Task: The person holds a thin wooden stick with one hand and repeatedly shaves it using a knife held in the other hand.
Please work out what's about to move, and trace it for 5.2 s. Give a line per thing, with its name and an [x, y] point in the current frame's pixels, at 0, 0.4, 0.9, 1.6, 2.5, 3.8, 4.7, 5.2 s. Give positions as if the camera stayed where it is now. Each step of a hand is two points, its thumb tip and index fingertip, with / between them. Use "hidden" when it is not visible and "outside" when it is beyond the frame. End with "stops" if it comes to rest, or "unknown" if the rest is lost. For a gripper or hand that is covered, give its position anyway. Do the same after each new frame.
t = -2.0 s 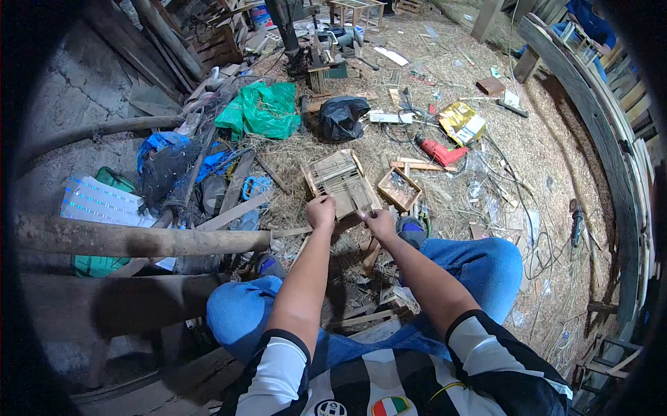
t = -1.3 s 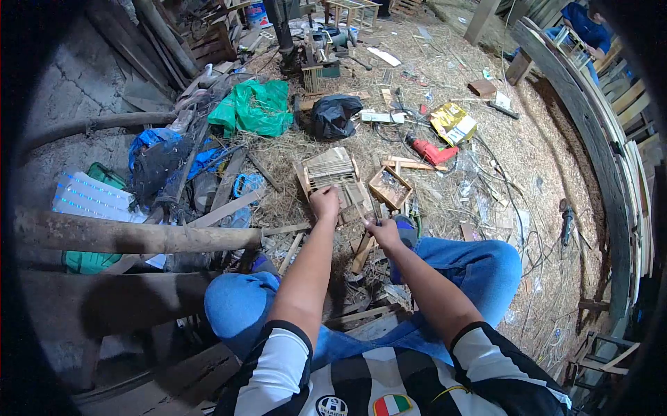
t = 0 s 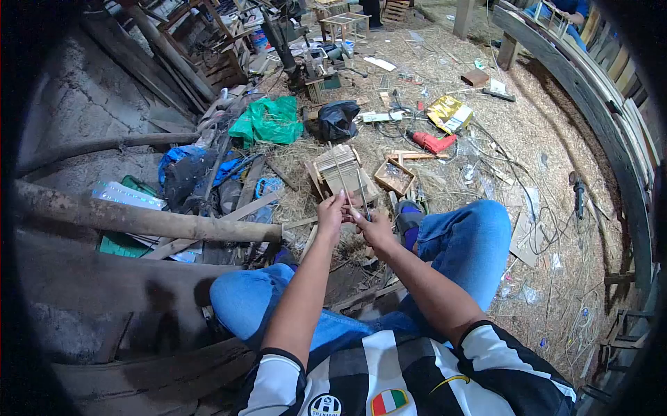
thin wooden stick: [349, 202] [328, 211] [329, 178] [349, 160] [309, 168] [335, 162] [333, 172] [347, 179]
knife with dark handle: [364, 198] [345, 212] [370, 181] [350, 120] [338, 146] [326, 191] [333, 186] [387, 138]
left hand: [341, 191]/[352, 195] [328, 208]/[335, 210] [337, 203]/[340, 204] [350, 176]/[355, 183] [305, 184]/[322, 191] [329, 181]/[339, 195] [328, 185]/[337, 196] [337, 198]/[346, 210]
right hand: [353, 212]/[354, 225] [338, 229]/[337, 240] [355, 201]/[358, 208] [342, 144]/[349, 157] [331, 153]/[338, 158] [348, 190]/[351, 185] [354, 179]/[358, 179] [388, 144]/[394, 146]

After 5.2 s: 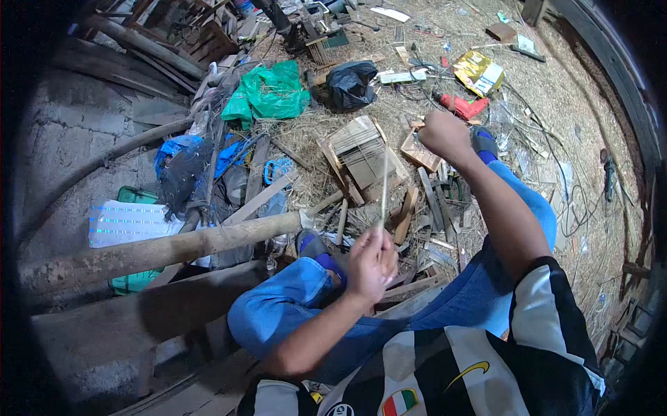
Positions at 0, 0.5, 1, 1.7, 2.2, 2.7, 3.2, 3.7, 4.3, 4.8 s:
thin wooden stick: [384, 198] [362, 174] [375, 182] [380, 200] [372, 188] [378, 209] [382, 206] [369, 192] [381, 206] [378, 209]
knife with dark handle: [425, 121] [357, 212] [366, 198] [407, 144] [357, 217] [379, 167] [417, 134] [358, 220] [381, 166] [403, 156]
left hand: [372, 226]/[385, 243] [363, 212]/[377, 225] [371, 213]/[385, 230] [371, 231]/[387, 247] [365, 220]/[377, 238] [373, 229]/[382, 245] [373, 237]/[385, 255] [371, 227]/[383, 239] [380, 232]/[388, 249] [365, 236]/[381, 252]
right hand: [428, 130]/[435, 131] [387, 209]/[394, 201] [394, 187]/[399, 184] [412, 149]/[416, 152] [389, 212]/[396, 211] [409, 169]/[413, 168] [427, 142]/[429, 143] [385, 222]/[394, 212] [411, 169]/[414, 169] [408, 162]/[413, 163]

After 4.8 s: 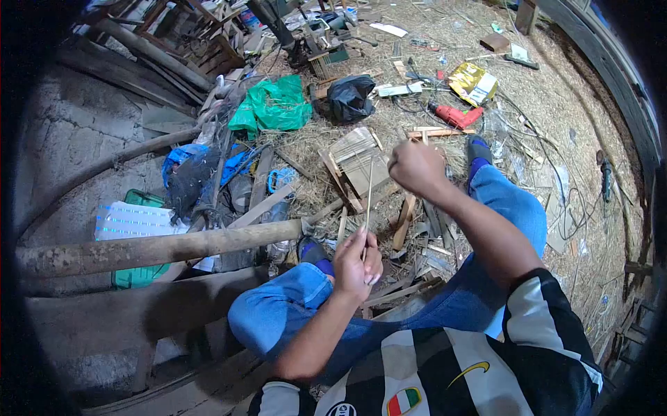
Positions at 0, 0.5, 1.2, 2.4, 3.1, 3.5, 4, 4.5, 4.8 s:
thin wooden stick: [369, 203] [369, 192] [367, 205] [365, 206] [366, 209] [372, 215] [346, 198] [357, 203] [362, 210]
knife with dark handle: [394, 158] [354, 219] [402, 148] [376, 188] [362, 198] [410, 146] [337, 230] [350, 222] [361, 184]
left hand: [358, 229]/[373, 242] [359, 223]/[368, 240] [356, 234]/[368, 251] [364, 233]/[375, 249] [366, 231]/[374, 247] [371, 247]/[378, 262] [351, 237]/[361, 250] [357, 240]/[367, 255] [362, 244]/[371, 259]
right hand: [398, 163]/[403, 165] [384, 212]/[390, 209] [406, 159]/[411, 158] [393, 181]/[398, 180] [390, 197]/[396, 194] [417, 152]/[422, 151] [372, 227]/[378, 218] [382, 213]/[387, 206] [387, 197]/[394, 190]

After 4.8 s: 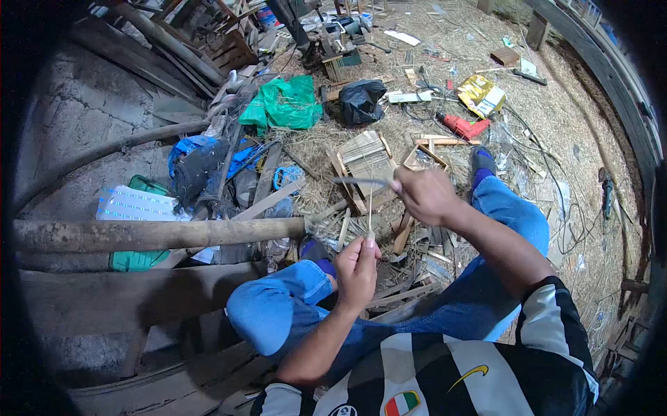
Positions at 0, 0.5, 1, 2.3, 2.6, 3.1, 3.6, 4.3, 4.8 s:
thin wooden stick: [370, 206] [367, 206] [370, 206] [382, 209] [381, 203] [381, 202] [355, 199] [359, 201] [360, 212]
knife with dark handle: [370, 181] [366, 191] [360, 202] [394, 141] [392, 143] [393, 142] [345, 215] [351, 217] [359, 192]
left hand: [367, 238]/[375, 255] [365, 236]/[373, 253] [367, 235]/[373, 253] [383, 245]/[380, 248] [377, 240]/[382, 244] [370, 236]/[382, 244] [351, 230]/[369, 244] [349, 231]/[365, 246] [349, 238]/[364, 253]
right hand: [394, 195]/[401, 189] [389, 195]/[397, 190] [382, 194]/[393, 194] [383, 180]/[394, 197] [381, 181]/[389, 192] [380, 181]/[388, 188] [376, 218]/[386, 212] [376, 218]/[388, 206] [383, 196]/[395, 193]

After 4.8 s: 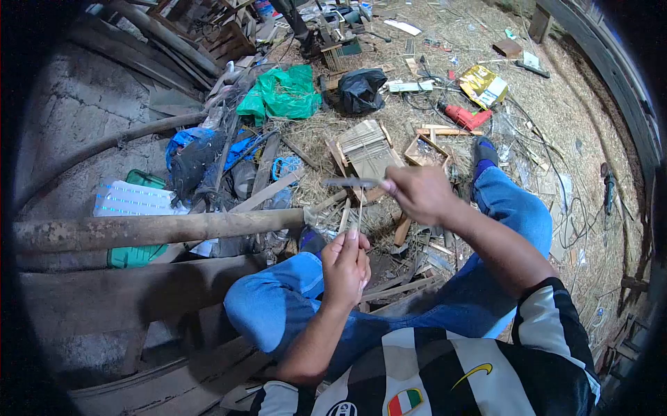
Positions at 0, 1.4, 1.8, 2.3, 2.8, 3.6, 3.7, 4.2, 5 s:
knife with dark handle: [360, 182] [355, 199] [352, 200] [382, 158] [362, 191] [384, 152] [393, 134] [352, 210] [346, 228]
left hand: [350, 230]/[365, 246] [358, 228]/[368, 243] [358, 233]/[368, 250] [355, 236]/[366, 250] [358, 233]/[364, 243] [364, 243]/[367, 253] [360, 244]/[364, 256] [363, 236]/[362, 243] [349, 239]/[354, 250]
right hand: [386, 186]/[398, 183] [383, 200]/[395, 195] [381, 197]/[393, 192] [394, 163]/[406, 164] [388, 193]/[400, 187] [404, 161]/[412, 158] [411, 143]/[418, 145] [378, 216]/[391, 208] [374, 226]/[382, 216]

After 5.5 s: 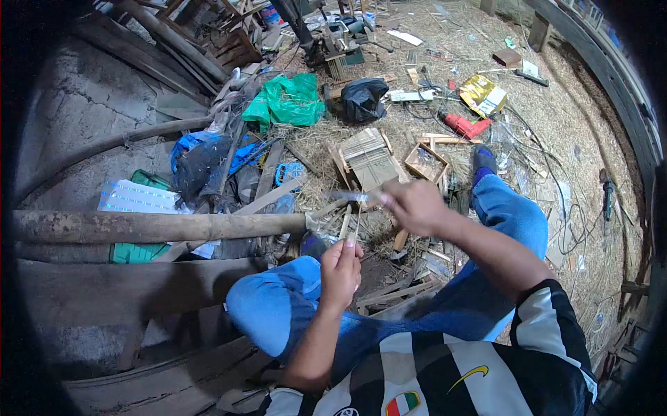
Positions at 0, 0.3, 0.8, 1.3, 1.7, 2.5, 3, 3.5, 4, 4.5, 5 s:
thin wooden stick: [359, 211] [361, 207] [348, 205] [311, 213] [365, 208] [360, 184] [365, 195] [374, 206] [367, 218] [379, 209] [355, 182]
knife with dark handle: [360, 197] [346, 219] [374, 155] [367, 189] [397, 167] [349, 208] [358, 206] [371, 182] [398, 126] [373, 136] [336, 206]
left hand: [348, 239]/[361, 255] [352, 236]/[361, 254] [346, 238]/[357, 253] [332, 214]/[340, 212] [326, 225]/[349, 241] [350, 213]/[361, 228] [361, 216]/[370, 227] [367, 224]/[374, 233] [357, 250]/[373, 260] [372, 231]/[387, 244] [347, 206]/[362, 219]
right hand: [382, 193]/[392, 194] [373, 217]/[389, 215] [393, 161]/[401, 170] [356, 211]/[359, 220] [382, 182]/[391, 178] [375, 210]/[382, 203] [386, 201]/[392, 196] [398, 184]/[403, 182] [422, 144]/[427, 146] [370, 170]/[375, 189] [368, 206]/[377, 202]

